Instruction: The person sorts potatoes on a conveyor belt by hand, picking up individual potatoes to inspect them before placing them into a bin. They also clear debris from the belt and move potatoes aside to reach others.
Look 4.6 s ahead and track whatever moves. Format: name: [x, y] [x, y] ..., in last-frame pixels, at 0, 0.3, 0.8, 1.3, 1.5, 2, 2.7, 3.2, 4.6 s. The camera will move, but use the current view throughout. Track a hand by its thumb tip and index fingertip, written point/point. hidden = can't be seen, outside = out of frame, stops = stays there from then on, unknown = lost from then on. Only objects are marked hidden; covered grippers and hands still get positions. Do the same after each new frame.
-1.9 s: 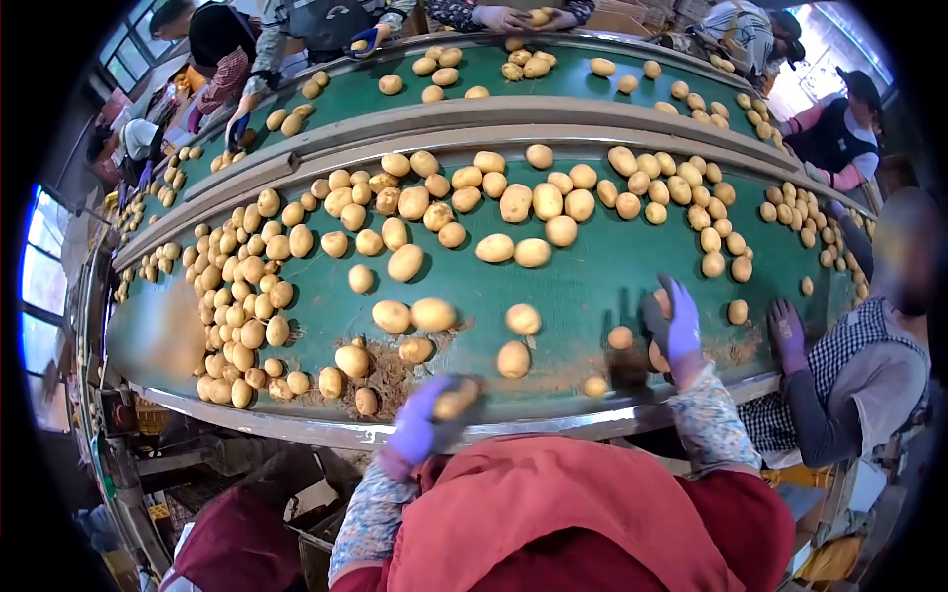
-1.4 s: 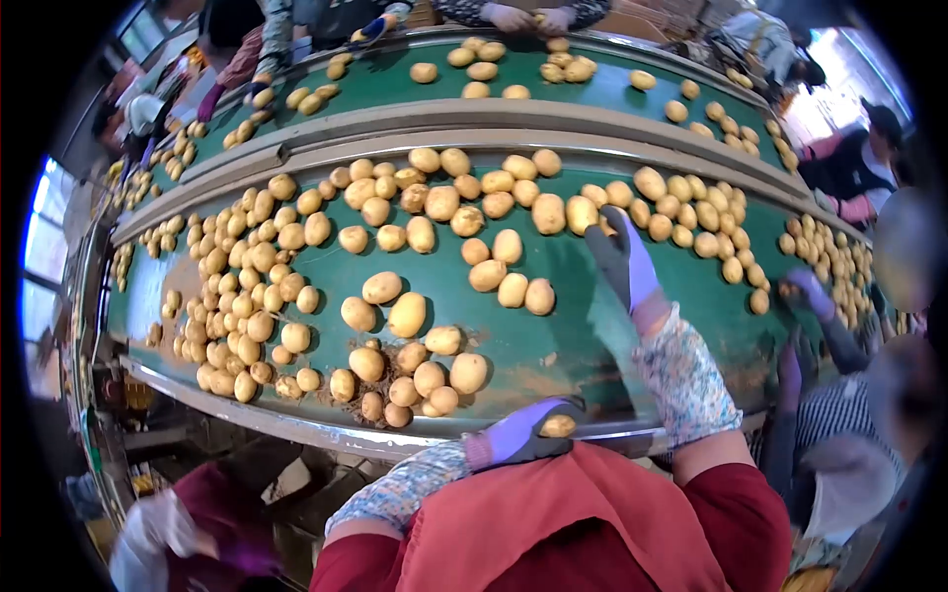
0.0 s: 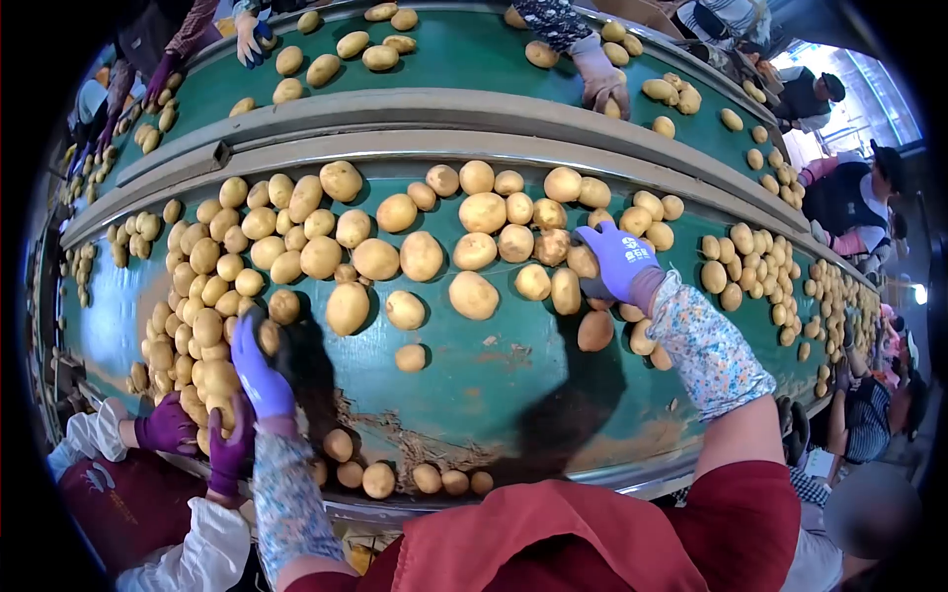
round yellow potato: [584, 262] [604, 86] hidden hidden hidden hidden hidden hidden hidden
dark blemished potato: [551, 246] [551, 246] [468, 330] [444, 91] hidden hidden hidden hidden hidden
large yellow potato: [348, 308] [348, 308] [348, 308] [348, 308] [312, 310] [387, 167] hidden hidden hidden
left hand: [278, 338]/[259, 313] [432, 463]/[440, 438] [359, 467]/[367, 451] [193, 413]/[182, 392] [244, 457]/[244, 437] [197, 402]/[195, 383] [190, 413]/[191, 396] [128, 375]/[122, 356] [147, 402]/[150, 401]
right hand: [588, 277]/[576, 233] [573, 217]/[583, 193] [454, 301]/[442, 260] [410, 161]/[406, 151] [288, 327]/[272, 298] [339, 170]/[347, 174] [277, 126]/[297, 135] [191, 275]/[207, 246] [285, 578]/[295, 585]

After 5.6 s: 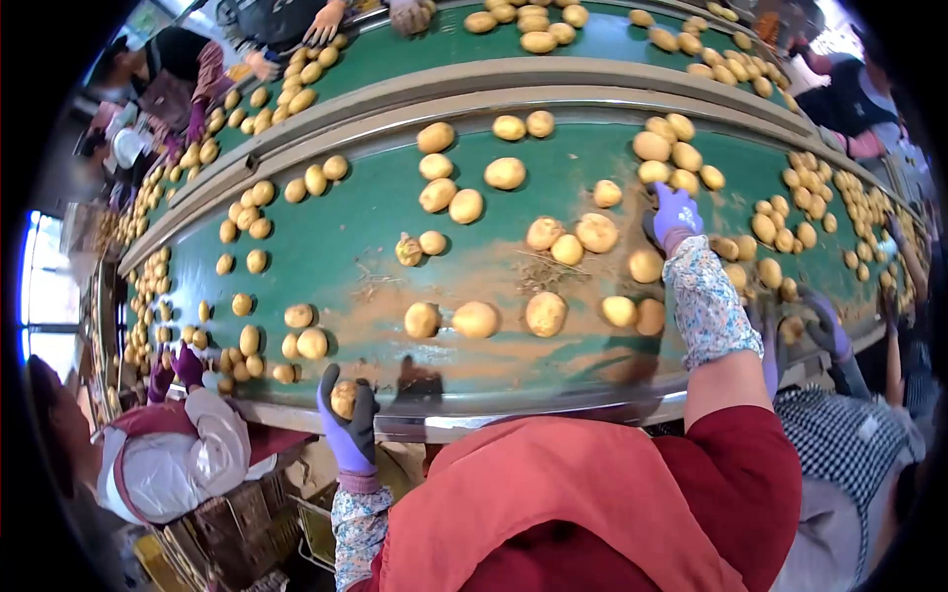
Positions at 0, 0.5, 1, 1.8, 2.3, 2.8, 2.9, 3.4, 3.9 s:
handful of blemished potatoes: [345, 398] [366, 361] [298, 401] [273, 397] [257, 401] [242, 397] [245, 398] [200, 418] [194, 402]
knobby sprouted potato: [409, 250] [409, 250] [411, 252] [297, 372] [278, 375] [274, 395] [277, 399] [217, 411] [213, 395]
pair of pinkish potatoes: hidden hidden hidden hidden hidden hidden hidden [261, 316] [220, 303]
left hand: [362, 389]/[336, 367] [331, 349]/[359, 337] [272, 380]/[299, 365] [280, 401]/[280, 372] [249, 384]/[277, 385] [237, 384]/[254, 395] [232, 370]/[261, 387] [197, 416]/[208, 399] [180, 396]/[192, 381]
right hand: [652, 202]/[655, 184] [533, 288]/[543, 251] [389, 261]/[394, 243] [290, 445]/[295, 393] [447, 553]/[443, 553] [455, 527]/[461, 524] [442, 507]/[449, 501] [274, 341]/[271, 314] [211, 324]/[211, 301]

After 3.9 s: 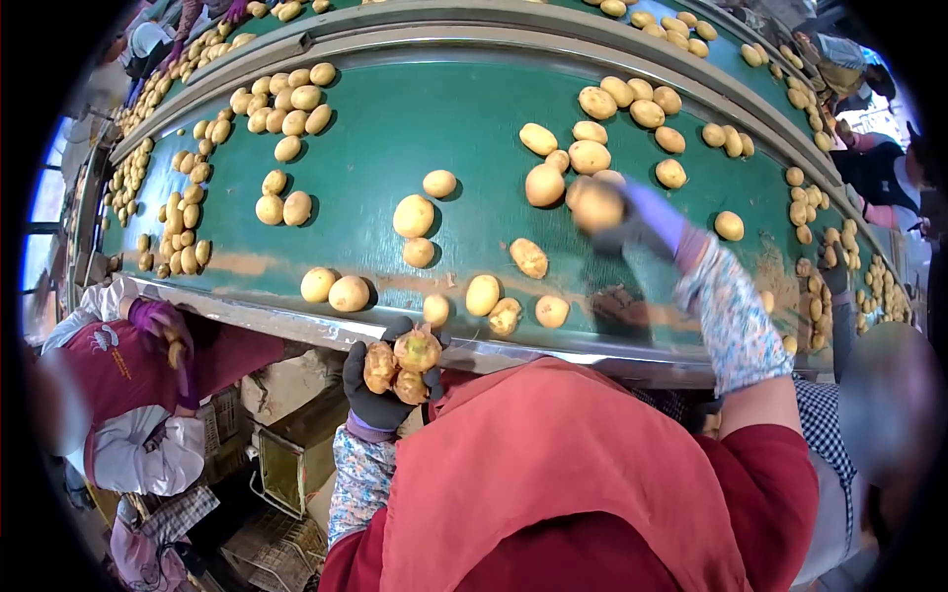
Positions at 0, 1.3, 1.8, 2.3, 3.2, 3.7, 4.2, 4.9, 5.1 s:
handful of blemished potatoes: [400, 366] [276, 234] [304, 223] [268, 233] [179, 279] [150, 274] [143, 282] [133, 285] [121, 287]
knobby sprouted potato: [418, 349] [295, 225] [332, 218] [312, 234] [207, 271] [175, 269] [165, 280] [154, 282] [142, 285]
oblong tan potato: [529, 258] [375, 290] [312, 283] [302, 304] [212, 323] [180, 318] [167, 324] [154, 324] [144, 323]
left hand: [346, 346]/[403, 319] [247, 226]/[285, 205] [308, 211]/[317, 208] [252, 219]/[283, 210] [178, 274]/[183, 263] [150, 270]/[154, 264] [139, 272]/[150, 266] [130, 276]/[137, 272] [119, 279]/[127, 271]
right hand: [594, 230]/[584, 190] [366, 271]/[355, 263] [476, 70]/[494, 38] [393, 135]/[393, 115] [296, 90]/[306, 79] [204, 146]/[205, 134] [217, 106]/[228, 95] [182, 126]/[192, 122] [184, 212]/[182, 195]

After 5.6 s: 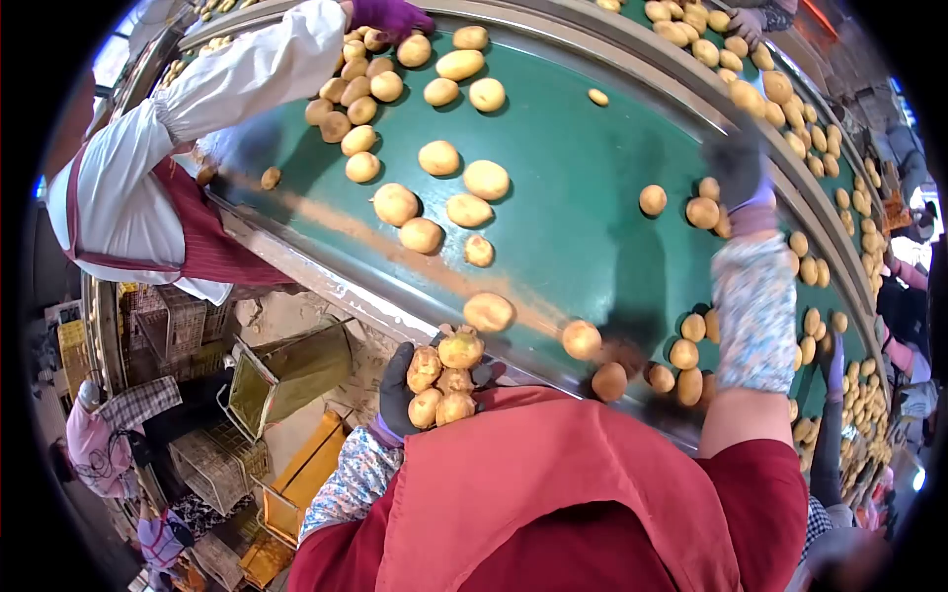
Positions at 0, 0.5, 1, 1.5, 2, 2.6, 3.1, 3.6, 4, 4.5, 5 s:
handful of blemished potatoes: [443, 379] [372, 347] [318, 297] [287, 266] [255, 231] [221, 235] [172, 319] hidden hidden hidden hidden
knobby sprouted potato: [461, 348] [387, 318] [331, 272] [301, 244] [266, 212] [225, 213] [167, 312] hidden hidden hidden hidden
oblong tan potato: [455, 410] [383, 374] [325, 321] [290, 286] [255, 246] [223, 243] [175, 312] hidden hidden hidden hidden
round golden potato: [487, 311] [504, 281] hidden hidden hidden hidden hidden hidden hidden hidden hidden
large yellow potato: [486, 179] [486, 179] [484, 128] [483, 95] hidden hidden hidden hidden hidden hidden hidden
small knobby potato: hidden hidden [268, 173] [268, 173] [268, 173] [268, 173] [159, 263] hidden hidden hidden hidden
oval tan potato: hidden hidden hidden hidden hidden hidden hidden hidden [349, 107] [337, 97] [347, 29]
left hand: [402, 350]/[456, 331] [348, 320]/[395, 305] [305, 286]/[330, 265] [266, 244]/[295, 229] [239, 217]/[266, 203] [212, 238]/[222, 218] [169, 322]/[168, 316] [213, 291]/[217, 291] [209, 197]/[220, 180] [231, 201]/[240, 174] [204, 181]/[209, 160]
right hand: [697, 147]/[700, 124] [507, 302]/[485, 285] [398, 152]/[395, 131] [458, 98]/[461, 75] [419, 69]/[425, 46] [267, 181]/[258, 161] [157, 267]/[160, 255] [224, 187]/[230, 175] [289, 204]/[300, 189] [342, 109]/[351, 89] [356, 30]/[367, 17]

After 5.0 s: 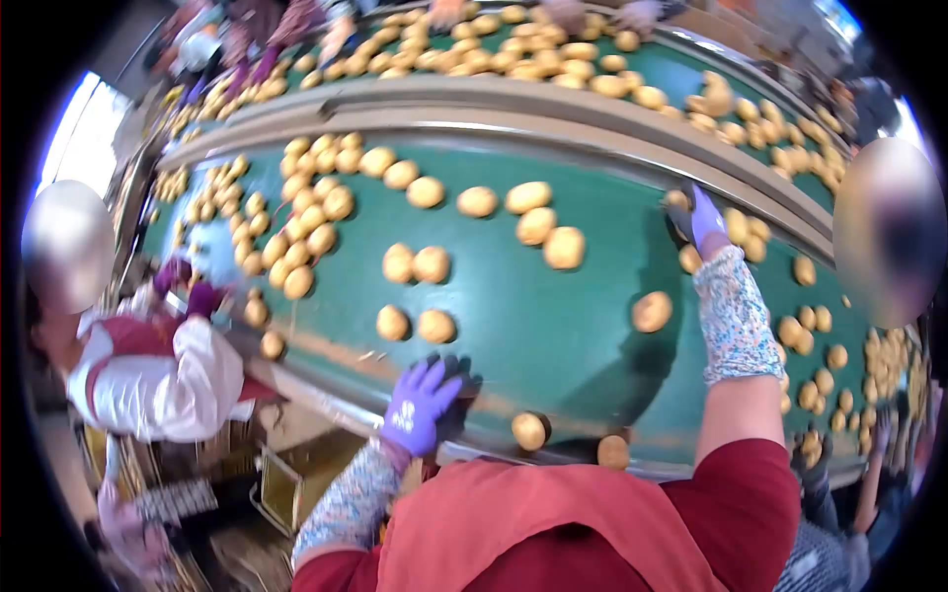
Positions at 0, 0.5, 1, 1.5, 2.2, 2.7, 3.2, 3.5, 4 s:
round brown potato: [529, 431] [399, 382] [314, 376] [276, 353] [294, 347] [227, 289] [223, 309] [200, 291] [203, 303]
left hand: [450, 409]/[456, 374] [401, 391]/[396, 347] [320, 382]/[327, 360] [283, 360]/[298, 342] [291, 338]/[294, 322] [231, 292]/[230, 273] [218, 309]/[219, 290] [200, 292]/[198, 272] [198, 303]/[202, 288]
right hand: [683, 206]/[686, 185] [489, 345]/[489, 306] [340, 346]/[339, 332] [300, 183]/[306, 177] [362, 178]/[379, 146] [284, 184]/[287, 168] [239, 234]/[244, 226] [229, 251]/[230, 241] [268, 172]/[277, 151]

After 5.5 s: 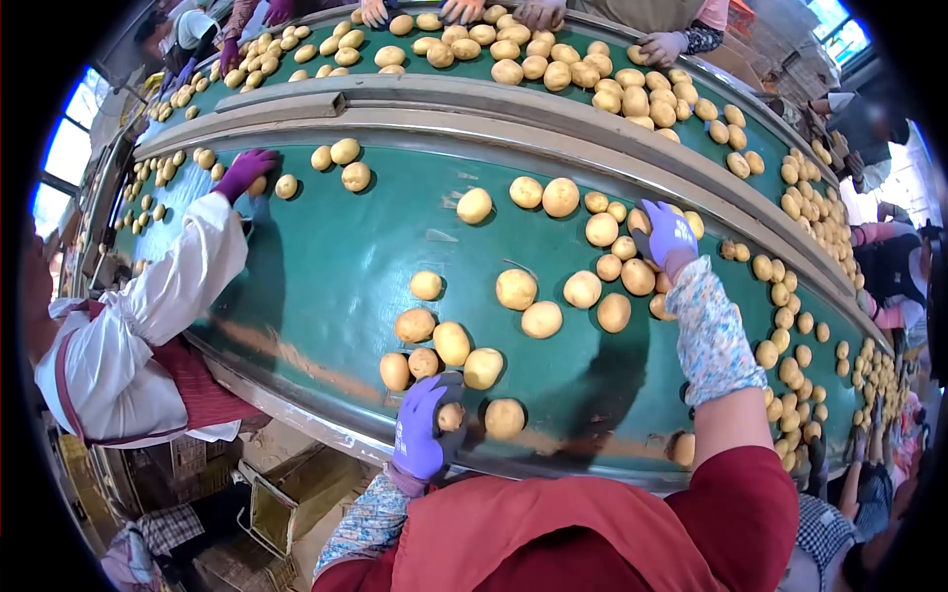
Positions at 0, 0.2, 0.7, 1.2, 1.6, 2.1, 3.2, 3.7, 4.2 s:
round brown potato: [449, 417] [429, 405] [364, 388] [296, 365] [276, 361] [242, 342] [189, 312] [149, 326] [168, 426]
large round potato: [515, 289] [515, 289] [515, 289] [514, 288] [432, 203] [445, 204] hidden hidden hidden
round golden potato: hidden hidden hidden hidden hidden [378, 339] [277, 164] hidden hidden
left hand: [464, 417]/[458, 390] [445, 406]/[436, 379] [379, 393]/[368, 358] [311, 376]/[302, 341] [289, 372]/[278, 337] [256, 346]/[248, 319] [194, 317]/[191, 295] [139, 330]/[148, 313] [183, 421]/[185, 415]
right hand: [637, 230]/[646, 199] [621, 265]/[625, 226] [536, 206]/[545, 171] [517, 286]/[524, 256] [432, 232]/[438, 203] [371, 353]/[382, 322] [275, 163]/[285, 143] [289, 258]/[290, 238] [309, 248]/[315, 226]

